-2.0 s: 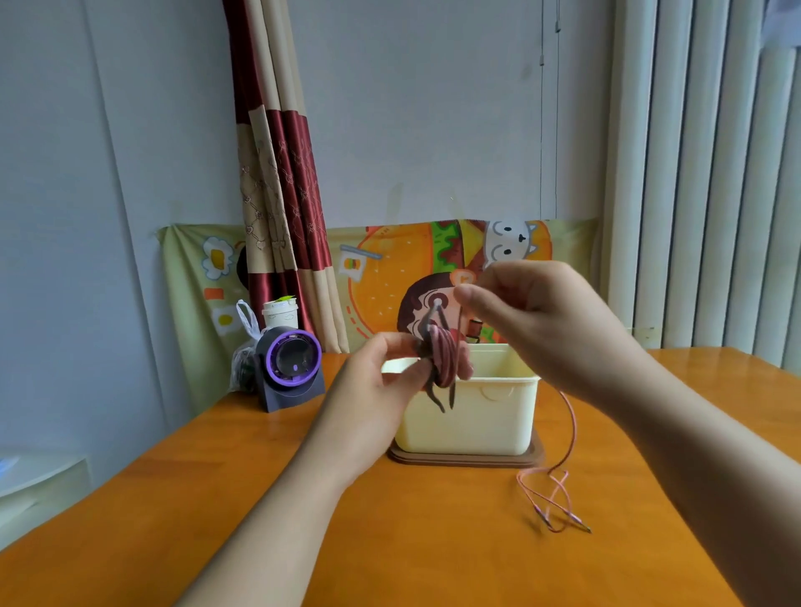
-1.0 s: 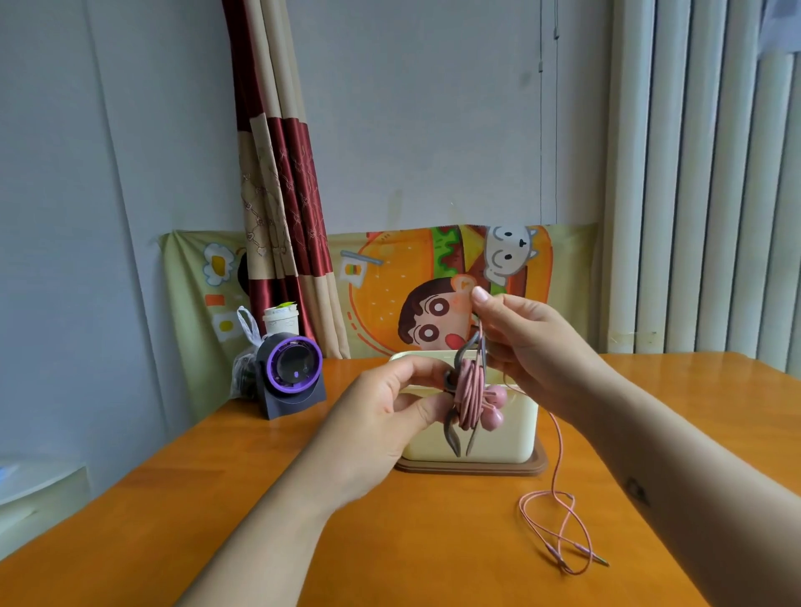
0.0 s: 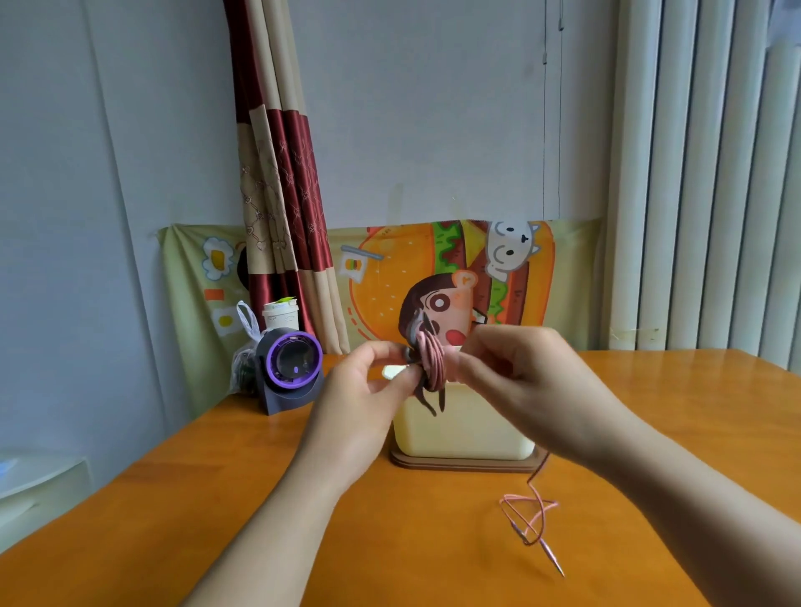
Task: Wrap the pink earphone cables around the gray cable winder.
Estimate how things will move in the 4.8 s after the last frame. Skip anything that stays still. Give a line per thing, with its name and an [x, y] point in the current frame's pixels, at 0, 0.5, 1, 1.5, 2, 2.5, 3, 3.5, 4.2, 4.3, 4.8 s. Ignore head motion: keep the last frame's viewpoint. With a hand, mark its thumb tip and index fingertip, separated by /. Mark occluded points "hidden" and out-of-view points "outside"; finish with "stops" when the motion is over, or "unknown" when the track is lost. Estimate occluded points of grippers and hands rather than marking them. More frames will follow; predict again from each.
gray cable winder: [424, 360] [460, 383] [456, 340] [403, 331] [465, 388] [407, 318] [424, 359] [469, 399] [489, 405] [470, 393] [407, 371]
pink wired earphones: [433, 362] [472, 389] [458, 337] [415, 332] [475, 399] [418, 316] [434, 359] [478, 412] [475, 423] [465, 411] [410, 385]
left hand: [421, 362]/[420, 348] [453, 384]/[463, 370] [442, 358]/[451, 329] [406, 335]/[398, 326] [454, 397]/[464, 381] [406, 331]/[408, 310] [419, 363]/[414, 349] [457, 408]/[466, 391] [452, 398]/[478, 378] [439, 384]/[470, 366] [439, 356]/[407, 334]
right hand: [440, 353]/[474, 391] [459, 316]/[495, 343] [447, 329]/[462, 393] [435, 350]/[455, 379] [467, 313]/[500, 333] [445, 348]/[459, 400] [445, 360]/[462, 387] [477, 310]/[507, 342] [447, 352]/[443, 385] [445, 344]/[442, 378] [438, 344]/[446, 376]

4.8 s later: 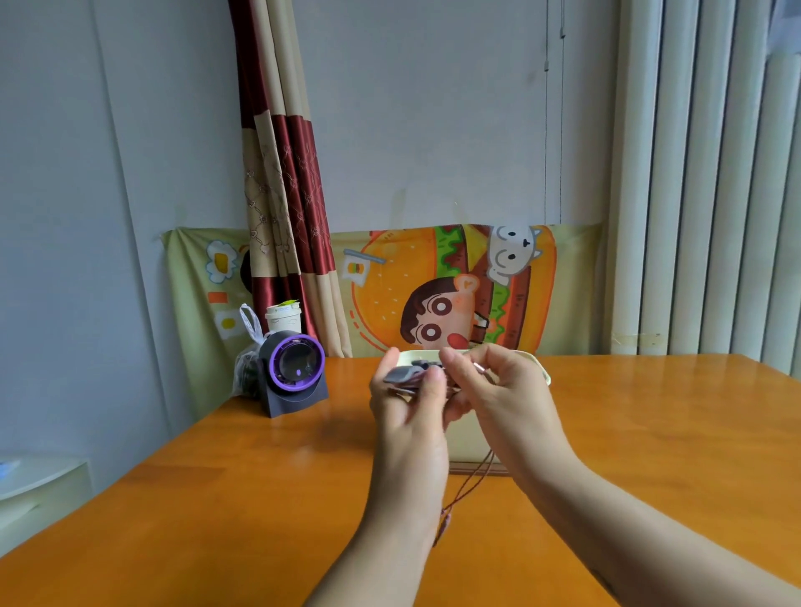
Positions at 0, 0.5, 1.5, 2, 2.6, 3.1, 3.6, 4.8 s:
gray cable winder: [411, 374] [415, 381] [426, 422] [431, 444] [414, 425] [429, 431] [451, 441] [424, 424]
pink wired earphones: [413, 388] [428, 387] [440, 436] [424, 429] [409, 433] [416, 435] [441, 443] [414, 429]
left hand: [443, 360]/[411, 337] [408, 365]/[412, 345] unknown
right hand: [442, 347]/[449, 379] [445, 368]/[452, 386] [450, 412]/[448, 408] [447, 450]/[439, 431] [438, 449]/[427, 437] [457, 427]/[452, 437] [463, 422]/[462, 422] [463, 443]/[439, 439]

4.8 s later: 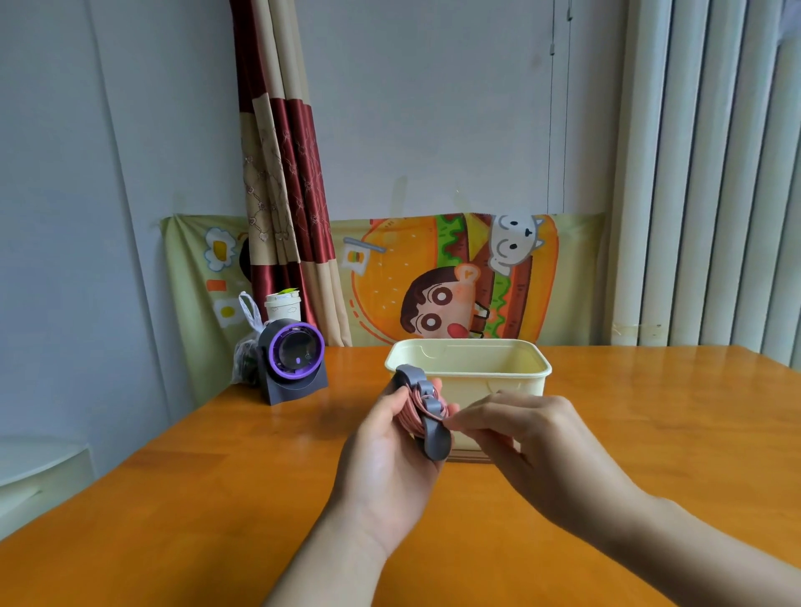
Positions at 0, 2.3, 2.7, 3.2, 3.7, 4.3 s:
pink wired earphones: [416, 415] [425, 409] [429, 411] [425, 406] [423, 404] [427, 433]
left hand: [407, 386]/[438, 375] [469, 401]/[415, 338] [469, 416]/[452, 353] [457, 421]/[444, 357] [441, 396]/[446, 354] [437, 403]/[453, 390]
right hand: [465, 429]/[441, 425] [450, 429]/[442, 422] [453, 432]/[447, 425] [452, 430]/[449, 425] [447, 424]/[435, 431] [445, 422]/[443, 419]

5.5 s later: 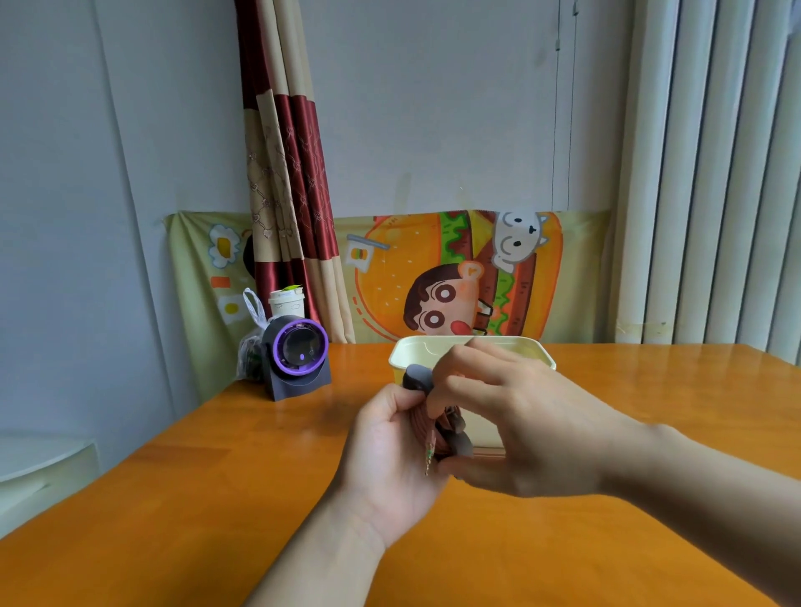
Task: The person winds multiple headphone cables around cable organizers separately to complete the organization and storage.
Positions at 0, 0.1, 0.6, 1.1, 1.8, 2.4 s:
gray cable winder: [434, 413] [435, 411] [437, 424] [435, 411] [441, 355] [459, 365]
pink wired earphones: [427, 428] [428, 425] [428, 430] [439, 416] [442, 363] [456, 369]
left hand: [433, 392]/[445, 383] [433, 389]/[450, 382] [440, 388]/[468, 377] [433, 382]/[461, 375] [432, 348]/[443, 336] [422, 368]/[432, 358]
right hand: [441, 461]/[433, 416] [430, 452]/[434, 412] [447, 424]/[440, 413] [444, 416]/[429, 402] [452, 368]/[457, 347] [469, 366]/[475, 361]

